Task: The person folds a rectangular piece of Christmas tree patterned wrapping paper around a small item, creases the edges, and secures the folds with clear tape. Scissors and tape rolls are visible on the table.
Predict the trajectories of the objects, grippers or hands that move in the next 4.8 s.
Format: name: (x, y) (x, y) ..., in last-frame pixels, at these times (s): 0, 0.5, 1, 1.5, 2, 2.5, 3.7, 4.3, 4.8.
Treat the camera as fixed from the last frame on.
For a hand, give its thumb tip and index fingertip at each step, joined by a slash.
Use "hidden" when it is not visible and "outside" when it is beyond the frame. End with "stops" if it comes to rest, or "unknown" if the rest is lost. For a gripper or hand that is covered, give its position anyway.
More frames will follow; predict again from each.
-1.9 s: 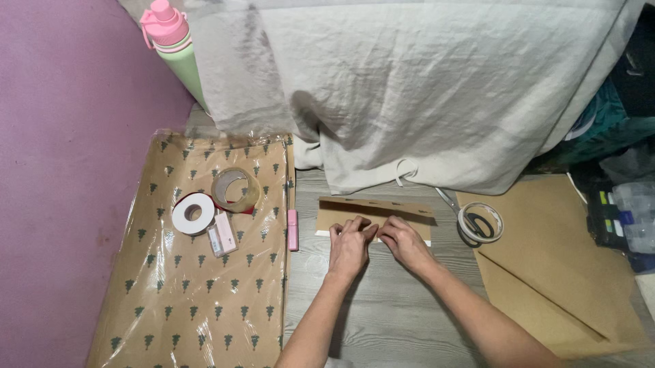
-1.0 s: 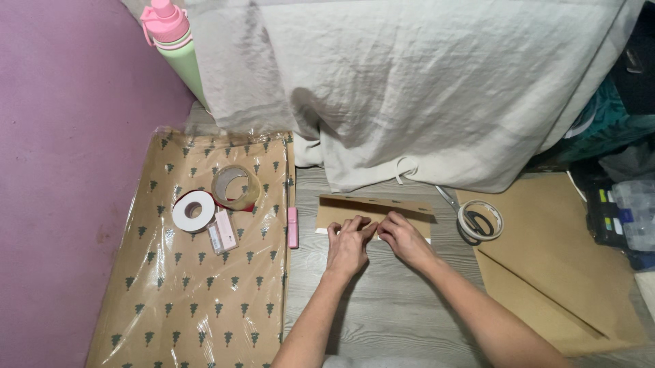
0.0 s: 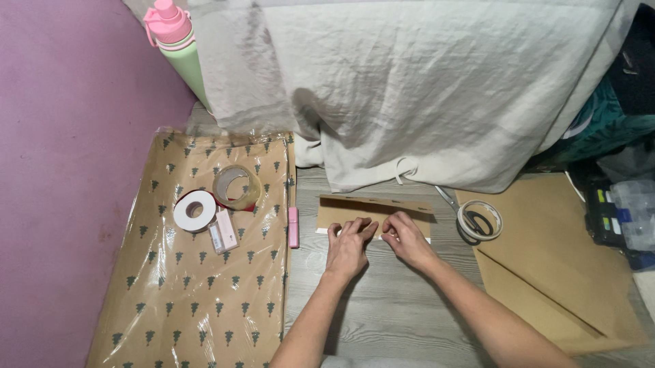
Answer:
white tape backing strip: (378, 236) (378, 236) (376, 236) (379, 237) (376, 236) (375, 237) (451, 179) (407, 184) (406, 185)
left hand: (360, 246)/(376, 224) (357, 249)/(375, 225) (359, 245)/(375, 224) (359, 243)/(375, 224) (360, 245)/(374, 224) (361, 247)/(374, 224) (369, 245)/(376, 229) (358, 201)/(365, 197) (366, 221)/(377, 216)
right hand: (383, 238)/(387, 230) (380, 231)/(388, 230) (381, 238)/(384, 235) (385, 236)/(386, 233) (386, 240)/(382, 235) (383, 240)/(381, 232) (458, 172)/(461, 170) (420, 168)/(415, 162) (399, 224)/(394, 218)

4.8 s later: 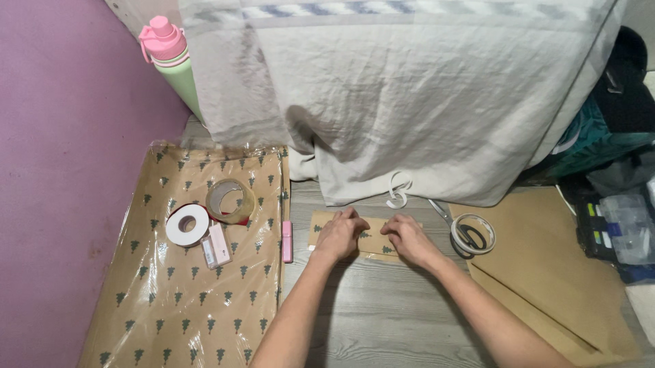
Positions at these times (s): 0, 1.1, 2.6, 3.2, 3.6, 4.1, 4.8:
folded piece of tree-patterned wrapping paper: (370, 237) (370, 250) stops
left hand: (356, 234)/(367, 229) (361, 266)/(369, 252) (357, 272)/(355, 260) (350, 266)/(350, 259) (353, 267)/(345, 260) (349, 266)/(339, 256) (336, 267)/(325, 267)
right hand: (389, 237)/(384, 231) (374, 276)/(374, 256) (374, 271)/(372, 257) (368, 269)/(367, 260) (367, 265)/(370, 260) (355, 263)/(360, 256) (354, 265)/(363, 259)

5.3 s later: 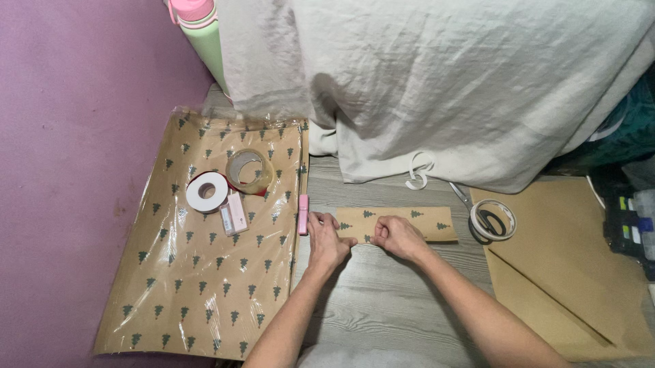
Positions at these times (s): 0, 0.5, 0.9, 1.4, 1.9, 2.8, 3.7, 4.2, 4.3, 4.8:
left hand: (354, 241)/(336, 229) (376, 277)/(361, 240) (376, 280)/(362, 242) (378, 279)/(363, 242) (386, 277)/(373, 239) (397, 273)/(393, 236) (414, 280)/(396, 237) (414, 282)/(408, 238) stops
right hand: (372, 242)/(381, 239) (372, 240)/(382, 237) (371, 240)/(382, 238) (371, 240)/(382, 237) (392, 244)/(407, 240) (394, 238)/(406, 229) (416, 241)/(430, 243) (417, 240)/(427, 237) (423, 244)/(430, 239) (426, 237)/(440, 240)

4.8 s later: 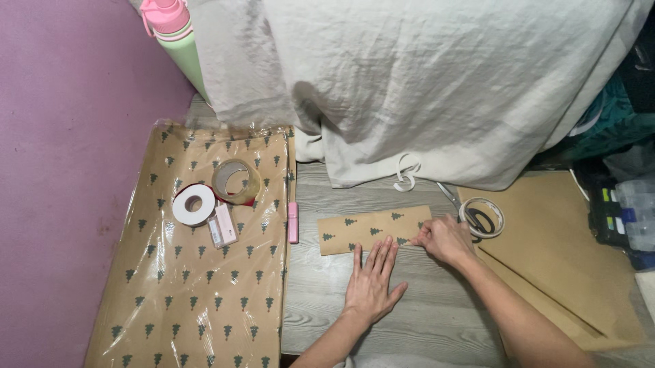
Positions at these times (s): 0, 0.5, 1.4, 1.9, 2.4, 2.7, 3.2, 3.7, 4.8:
left hand: (406, 285)/(393, 243) (408, 284)/(398, 241) (417, 285)/(407, 242) (422, 278)/(408, 240) (384, 271)/(377, 237) (347, 274)/(331, 242) (372, 233)/(373, 207) (356, 240)/(360, 217) (368, 290)/(369, 281)
right hand: (412, 239)/(426, 241) (417, 235)/(423, 235) (429, 240)/(440, 237) (432, 237)/(448, 227) (434, 268)/(414, 238) (437, 267)/(418, 234) (383, 242)/(381, 217) (398, 228)/(396, 203) (392, 223)/(389, 212)

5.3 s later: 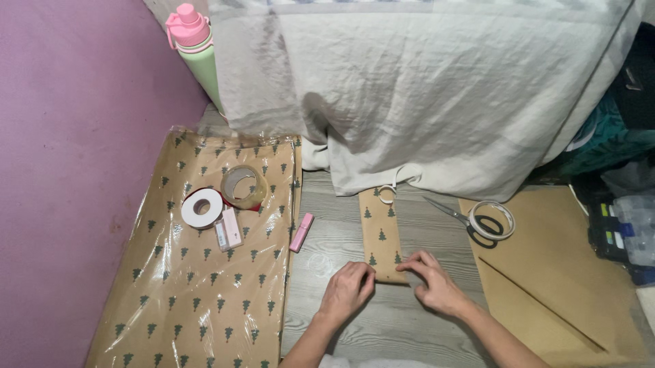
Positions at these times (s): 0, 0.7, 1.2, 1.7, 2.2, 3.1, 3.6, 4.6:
folded piece of tree-patterned wrapping paper: (383, 237) (384, 231) (385, 224) (365, 254) (361, 235) (368, 237) (376, 233) (368, 220)
left hand: (370, 277)/(368, 274) (351, 257)/(360, 261) (333, 224)/(366, 232) (352, 252)/(351, 242) (347, 253)/(345, 247) (357, 256)/(352, 245) (357, 252)/(362, 244) (356, 270)/(355, 263)
right hand: (420, 289)/(400, 270) (407, 273)/(404, 266) (415, 238)/(408, 228) (383, 268)/(383, 255) (392, 227)/(386, 211) (405, 216)/(392, 189) (405, 232)/(404, 224) (390, 281)/(382, 260)

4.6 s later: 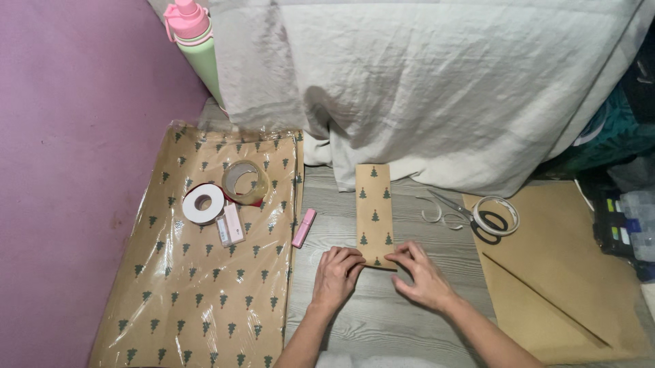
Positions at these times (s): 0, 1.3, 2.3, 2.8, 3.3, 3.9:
left hand: (362, 267)/(361, 261) (363, 256)/(357, 255) stops
right hand: (396, 279)/(389, 258) (388, 255)/(397, 256) stops

